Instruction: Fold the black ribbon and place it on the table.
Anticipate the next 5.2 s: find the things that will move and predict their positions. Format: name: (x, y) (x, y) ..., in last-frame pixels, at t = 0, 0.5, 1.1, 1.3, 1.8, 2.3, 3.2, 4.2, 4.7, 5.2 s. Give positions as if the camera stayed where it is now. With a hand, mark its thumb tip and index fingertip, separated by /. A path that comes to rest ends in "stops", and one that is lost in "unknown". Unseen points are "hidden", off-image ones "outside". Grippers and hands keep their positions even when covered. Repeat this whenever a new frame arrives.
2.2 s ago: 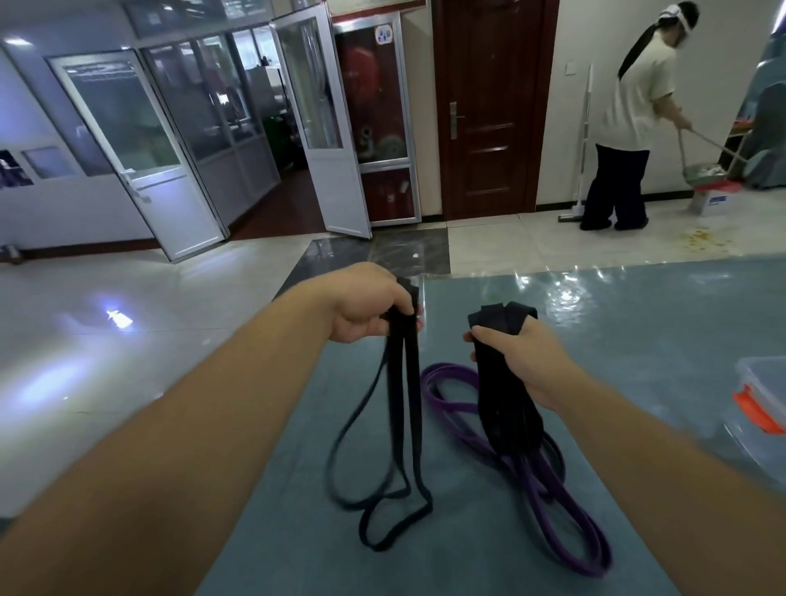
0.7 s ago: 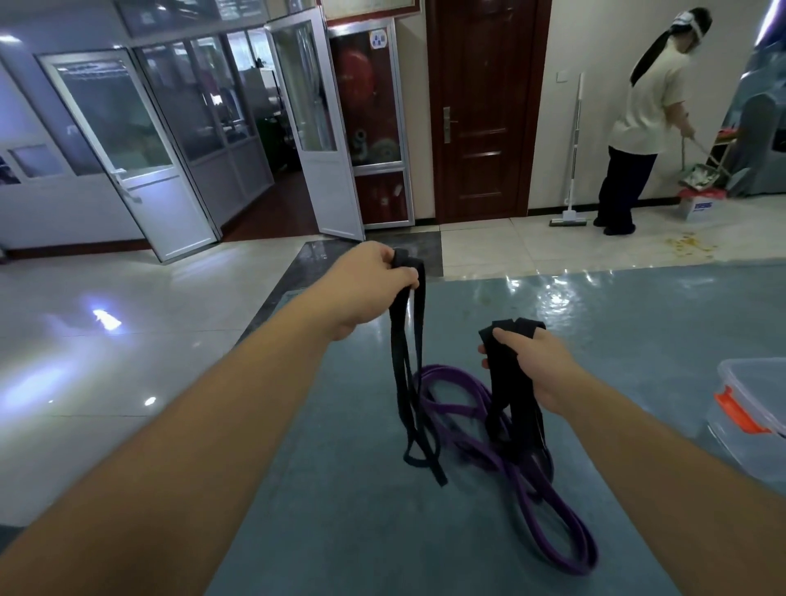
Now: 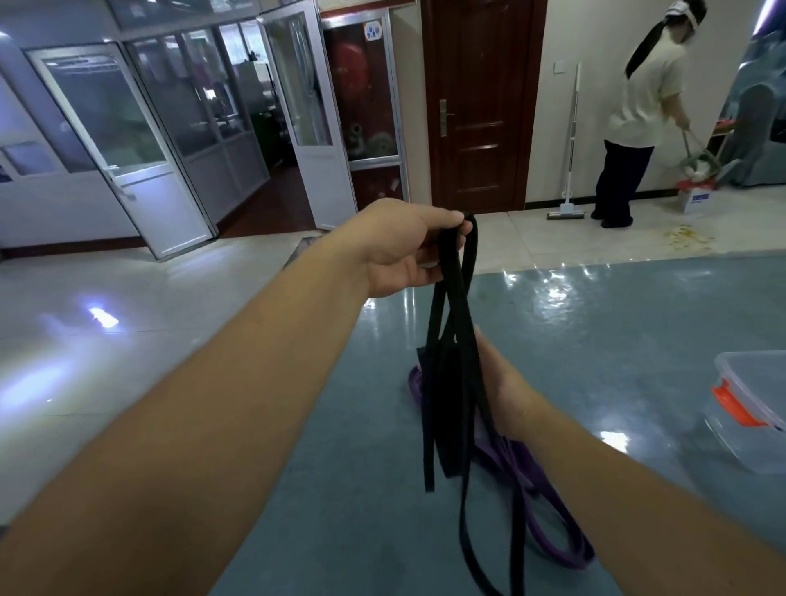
thin black ribbon: (458, 332) (432, 357) hidden hidden hidden hidden hidden hidden hidden hidden
bundle of black ribbons: (447, 406) (439, 460) (441, 446) (485, 467) outside outside hidden hidden outside outside
left hand: (457, 222)/(466, 226) (390, 270)/(398, 275) (407, 396)/(412, 403) (442, 423)/(450, 428) (622, 488)/(623, 486) outside outside outside outside outside
right hand: (471, 327)/(431, 354) (422, 400)/(413, 395) (439, 413)/(443, 415) (483, 424)/(485, 425) (750, 550)/(746, 546) outside unknown

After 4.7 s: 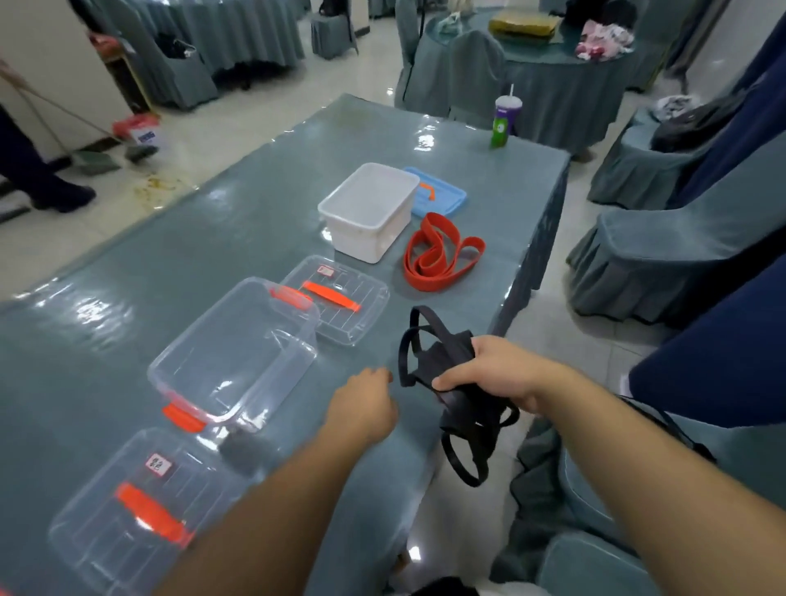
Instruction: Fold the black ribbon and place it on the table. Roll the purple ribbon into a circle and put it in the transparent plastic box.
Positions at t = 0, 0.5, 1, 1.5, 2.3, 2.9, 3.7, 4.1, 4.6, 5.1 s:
bundle of black ribbons: (462, 396) (383, 352) (317, 387) (321, 400) (350, 393) (359, 384) outside hidden hidden hidden
left hand: (387, 399)/(388, 379) (312, 421)/(304, 406) (296, 498)/(272, 496) (329, 485)/(306, 487) (343, 502)/(345, 510) (318, 518)/(304, 523) outside unknown
right hand: (436, 387)/(437, 376) (376, 377)/(368, 372) (334, 426)/(316, 420) (358, 404)/(334, 373) (381, 394)/(340, 383) (357, 425)/(313, 411) outside unknown

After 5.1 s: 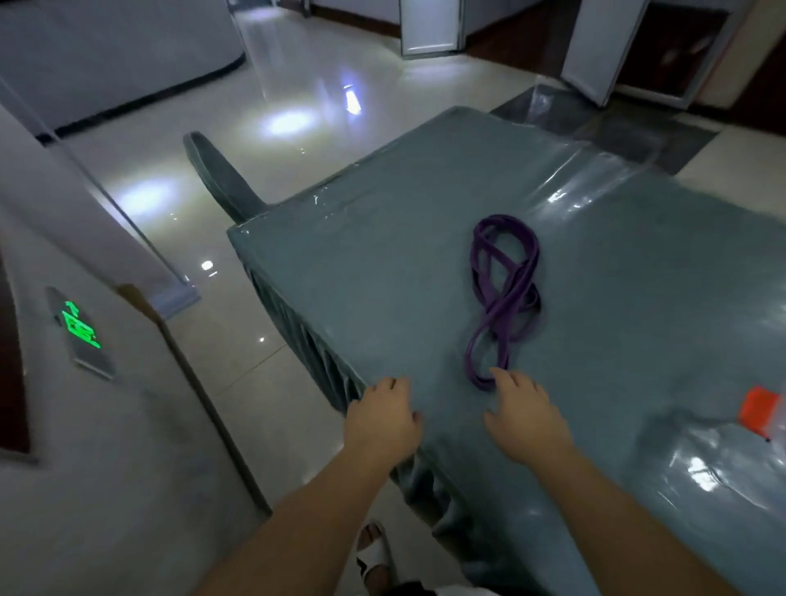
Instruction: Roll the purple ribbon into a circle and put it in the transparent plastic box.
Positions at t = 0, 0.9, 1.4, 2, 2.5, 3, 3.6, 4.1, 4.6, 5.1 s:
purple ribbon: (504, 292) (504, 292) (506, 292) (509, 245) (569, 202) (555, 239) (597, 249) (586, 248) (585, 224) (579, 201)
left hand: (418, 407)/(407, 387) (418, 345)/(416, 333) (407, 334)/(414, 325) (485, 251)/(497, 201) (569, 173)/(570, 170) (615, 73)/(593, 101) (584, 4)/(594, 36) (573, 146)/(589, 203) (639, 111)/(651, 98) (666, 12)/(691, 9)
right hand: (489, 412)/(494, 371) (470, 375)/(479, 363) (478, 376)/(481, 363) (527, 180)/(534, 185) outside (544, 155)/(560, 155) (563, 177)/(560, 177) (609, 50)/(604, 67) (708, 137)/(641, 184) (637, 64)/(744, 30)

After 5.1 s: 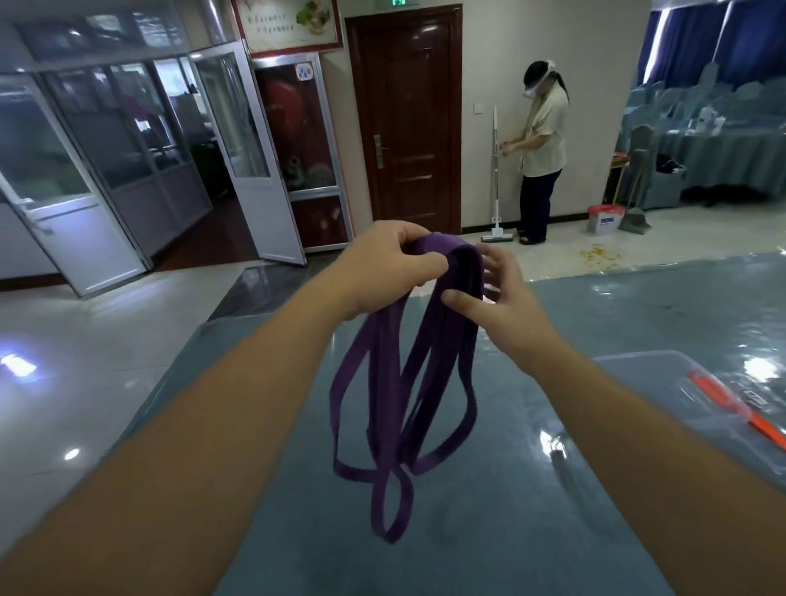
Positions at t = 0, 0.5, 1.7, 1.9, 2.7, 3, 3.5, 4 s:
purple ribbon: (415, 362) (443, 345) (522, 467) (592, 499) outside (781, 488) (734, 500) (709, 523)
left hand: (441, 264)/(450, 257) (453, 256)/(458, 239) (424, 439)/(433, 414) (464, 458)/(470, 436) (751, 526)/(729, 466) (714, 505)/(704, 477) (623, 494)/(625, 477) (581, 536)/(579, 522)
right hand: (441, 291)/(467, 252) (397, 379)/(420, 317) (534, 419)/(530, 397) (588, 459)/(589, 424) outside outside/(772, 420) (768, 495)/(723, 446) (779, 559)/(751, 490)

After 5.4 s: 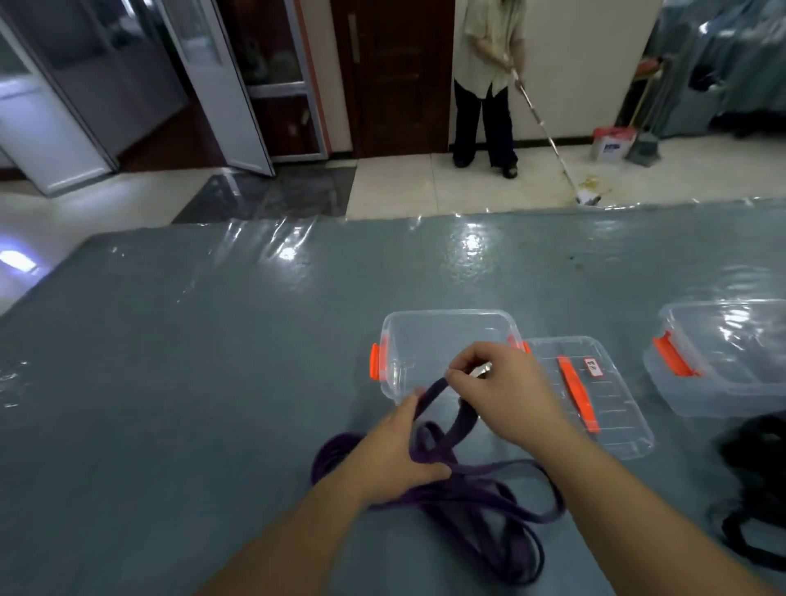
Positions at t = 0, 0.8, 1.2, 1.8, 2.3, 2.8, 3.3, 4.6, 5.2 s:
purple ribbon: (454, 482) (310, 425) (339, 459) (354, 445) (392, 451) (410, 444) (402, 458) (438, 477) (461, 469)
left hand: (451, 468)/(430, 388) (265, 267)/(275, 280) (299, 417)/(320, 401) (272, 328)/(290, 328) (234, 290)/(255, 296) (302, 290)/(321, 293) (337, 356)/(342, 360) (400, 389)/(388, 383) (438, 359)/(441, 345)
right hand: (452, 373)/(453, 378) (310, 409)/(297, 395) (272, 359)/(295, 364) (319, 401)/(319, 411) (399, 378)/(415, 391) (370, 388)/(371, 339) (390, 346)/(390, 354) (463, 351)/(456, 355) (436, 374)/(445, 369)

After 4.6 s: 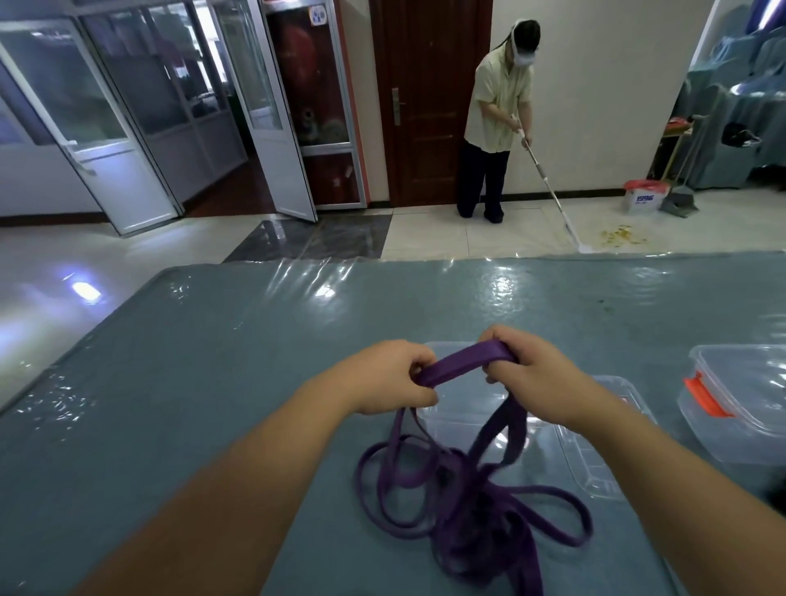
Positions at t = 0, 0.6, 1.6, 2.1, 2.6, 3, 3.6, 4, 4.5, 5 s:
purple ribbon: (469, 473) (490, 466) (504, 399) (530, 372) (544, 354) (522, 337) (539, 303) (542, 299) (553, 296) (557, 303)
left hand: (437, 396)/(427, 389) (471, 370)/(473, 358) (475, 297)/(479, 256) (486, 255)/(512, 235) (501, 249)/(524, 234) (503, 237)/(506, 225) (500, 194)/(519, 161) (502, 226)/(540, 172) (513, 191)/(492, 183) (512, 221)/(513, 189)
right hand: (492, 366)/(486, 368) (469, 384)/(477, 379) (485, 317)/(485, 319) (496, 319)/(497, 320) (512, 250)/(488, 266) (514, 246)/(495, 248) (542, 181)/(511, 180) (522, 213)/(499, 210) (547, 192)/(522, 172) (536, 202)/(526, 178)

